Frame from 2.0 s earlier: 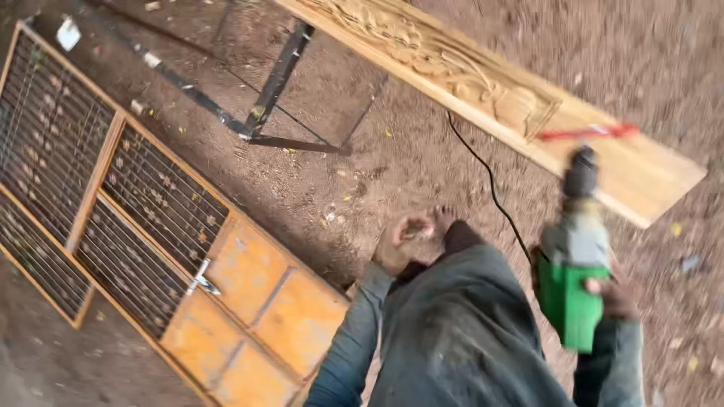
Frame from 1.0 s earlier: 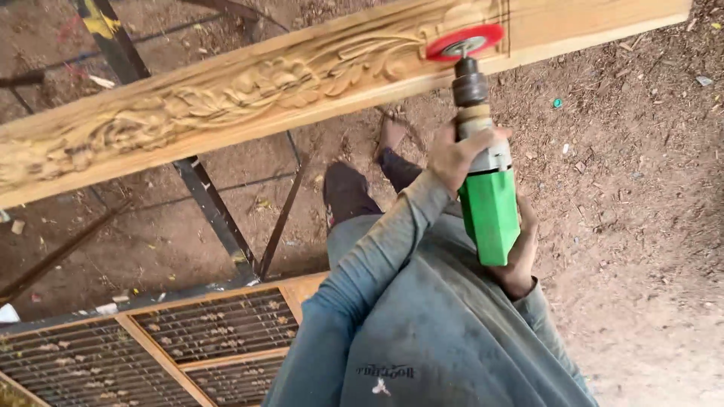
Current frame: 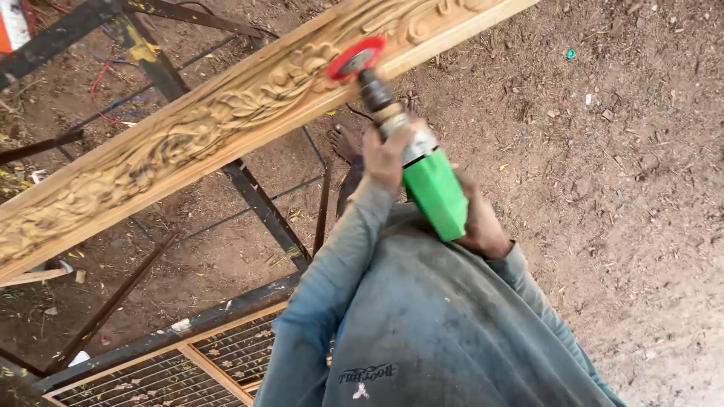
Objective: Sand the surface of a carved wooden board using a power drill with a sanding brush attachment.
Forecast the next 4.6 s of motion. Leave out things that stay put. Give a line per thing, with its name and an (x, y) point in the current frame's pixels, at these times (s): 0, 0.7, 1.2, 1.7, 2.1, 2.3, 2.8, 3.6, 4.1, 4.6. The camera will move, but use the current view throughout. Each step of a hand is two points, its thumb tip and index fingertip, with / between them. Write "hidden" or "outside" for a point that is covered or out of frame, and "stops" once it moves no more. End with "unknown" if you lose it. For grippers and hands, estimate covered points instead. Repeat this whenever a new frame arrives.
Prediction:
green power drill with red sanding brush: (421, 161) (468, 120) (455, 101) (484, 95) (512, 116) (530, 85) (493, 106) (377, 191) (288, 224) (333, 192)
left hand: (410, 127)/(411, 123) (464, 79)/(446, 92) (438, 58)/(428, 75) (485, 47)/(477, 57) (516, 70)/(496, 84) (546, 33)/(530, 49) (496, 60)/(478, 76) (351, 155)/(359, 153) (258, 195)/(277, 193) (313, 155)/(328, 158)
right hand: (431, 225)/(455, 169) (471, 181)/(487, 134) (468, 169)/(473, 118) (482, 166)/(520, 109) (514, 183)/(546, 133) (516, 157)/(558, 106) (510, 148)/(505, 128) (419, 251)/(419, 193) (345, 280)/(313, 228) (375, 257)/(361, 206)

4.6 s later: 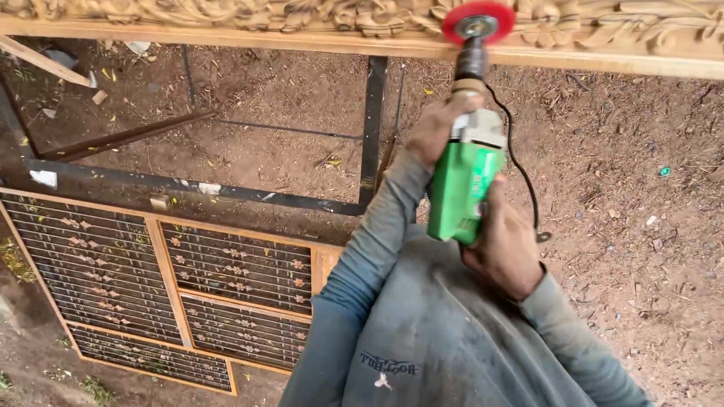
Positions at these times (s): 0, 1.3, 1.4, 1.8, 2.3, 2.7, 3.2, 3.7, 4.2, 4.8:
green power drill with red sanding brush: (469, 149) (374, 126) (372, 121) (352, 116) (394, 132) (392, 116) (379, 133) (295, 135) (328, 132) (325, 139)
left hand: (473, 103)/(478, 117) (407, 81)/(416, 93) (411, 78)/(420, 80) (393, 72)/(403, 78) (434, 88)/(444, 100) (419, 69)/(433, 86) (401, 89)/(413, 100) (297, 93)/(315, 103) (333, 82)/(348, 91) (331, 87)/(342, 91)
right hand: (468, 234)/(504, 175) (331, 186)/(362, 150) (326, 187)/(359, 150) (306, 179)/(329, 131) (349, 187)/(372, 148) (356, 181)/(381, 138) (347, 204)/(374, 157) (302, 202)/(299, 157) (316, 201)/(343, 155) (315, 210)/(329, 160)

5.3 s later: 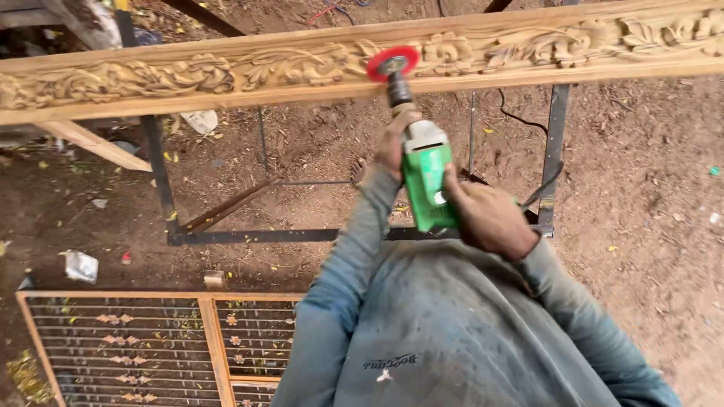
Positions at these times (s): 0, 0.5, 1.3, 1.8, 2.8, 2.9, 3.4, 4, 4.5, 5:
green power drill with red sanding brush: (423, 151) (388, 157) (403, 153) (392, 156) (198, 161) (225, 165) (281, 161) (221, 136) (220, 146) (305, 161)
left hand: (406, 113)/(412, 115) (383, 121)/(392, 126) (396, 115)/(405, 122) (390, 117)/(399, 121) (197, 128)/(212, 130) (224, 133)/(238, 138) (285, 123)/(296, 128) (216, 103)/(226, 104) (208, 108)/(222, 109) (312, 119)/(320, 124)
right hand: (461, 208)/(448, 166) (412, 222)/(402, 167) (440, 222)/(426, 168) (423, 224)/(411, 166) (228, 214)/(199, 170) (244, 222)/(222, 175) (294, 221)/(281, 168) (249, 189)/(219, 143) (257, 194)/(226, 152) (322, 218)/(306, 168)

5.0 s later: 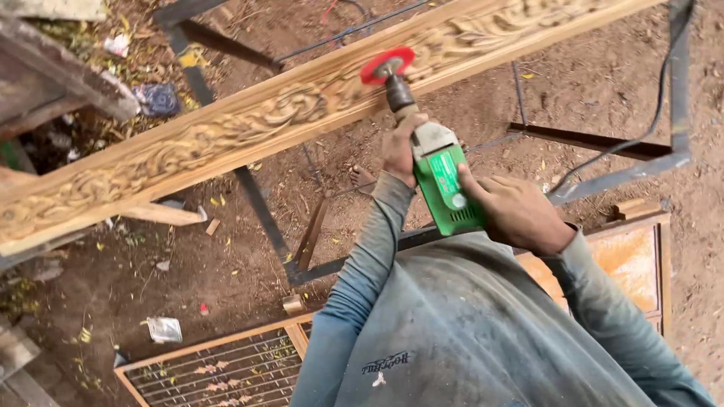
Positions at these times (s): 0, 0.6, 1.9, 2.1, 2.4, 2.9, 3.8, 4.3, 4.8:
green power drill with red sanding brush: (437, 161) (464, 129) outside outside outside outside outside outside outside
left hand: (422, 116)/(428, 119) (426, 90)/(428, 87) outside outside outside outside outside outside outside
right hand: (486, 212)/(459, 166) (521, 169)/(494, 136) outside outside outside outside outside outside outside

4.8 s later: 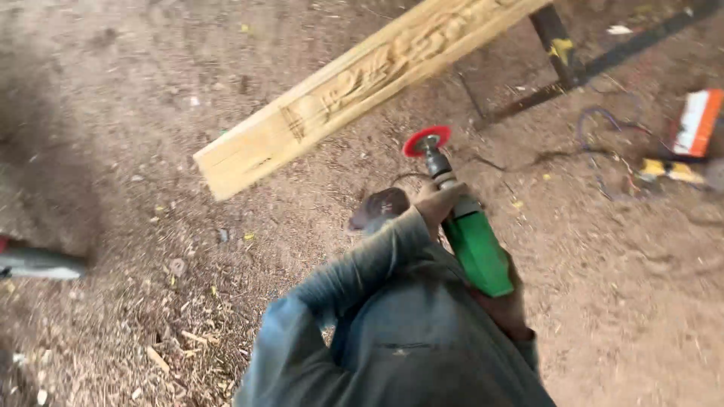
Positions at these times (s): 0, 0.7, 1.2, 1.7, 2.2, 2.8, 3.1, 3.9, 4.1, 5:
green power drill with red sanding brush: (466, 224) (447, 135) (432, 105) (460, 104) (405, 118) (599, 178) (710, 185) (657, 113) (672, 125) (695, 129)
left hand: (462, 193)/(460, 190) (434, 107)/(423, 109) (422, 76)/(393, 100) (461, 78)/(428, 95) (388, 92)/(383, 90) (586, 140)/(576, 137) (711, 145)/(693, 142) (669, 99)/(664, 104) (675, 117)/(671, 124) (693, 125)/(682, 133)
right hand: (467, 282)/(488, 249) (469, 184)/(475, 142) (457, 161)/(451, 139) (474, 165)/(471, 141) (434, 181)/(442, 138) (619, 246)/(640, 200) (708, 260)/outside (702, 141)/(701, 147) (708, 147)/(703, 155) (685, 186)/(670, 201)

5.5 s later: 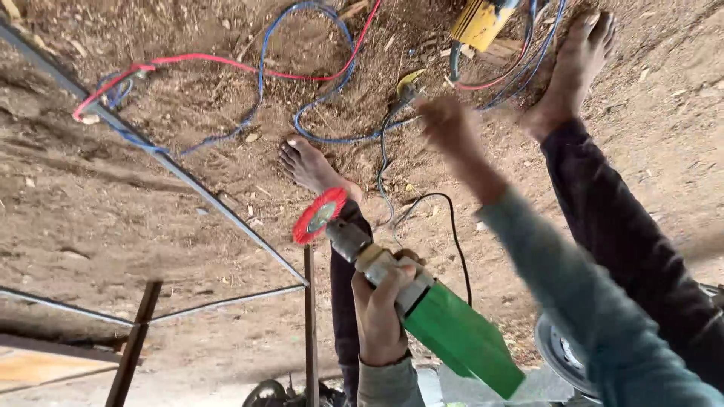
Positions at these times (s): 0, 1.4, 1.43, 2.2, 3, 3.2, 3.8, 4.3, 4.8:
green power drill with red sanding brush: (424, 311) (437, 312) (436, 312) (438, 302) (416, 286) outside outside outside outside
left hand: (403, 273)/(399, 260) (416, 270)/(415, 258) (415, 270)/(415, 258) (415, 259)/(417, 250) (398, 256)/(392, 241) (443, 365)/(435, 345) outside outside outside
right hand: (421, 108)/(421, 114) outside outside outside outside (492, 192)/(541, 142) outside outside outside

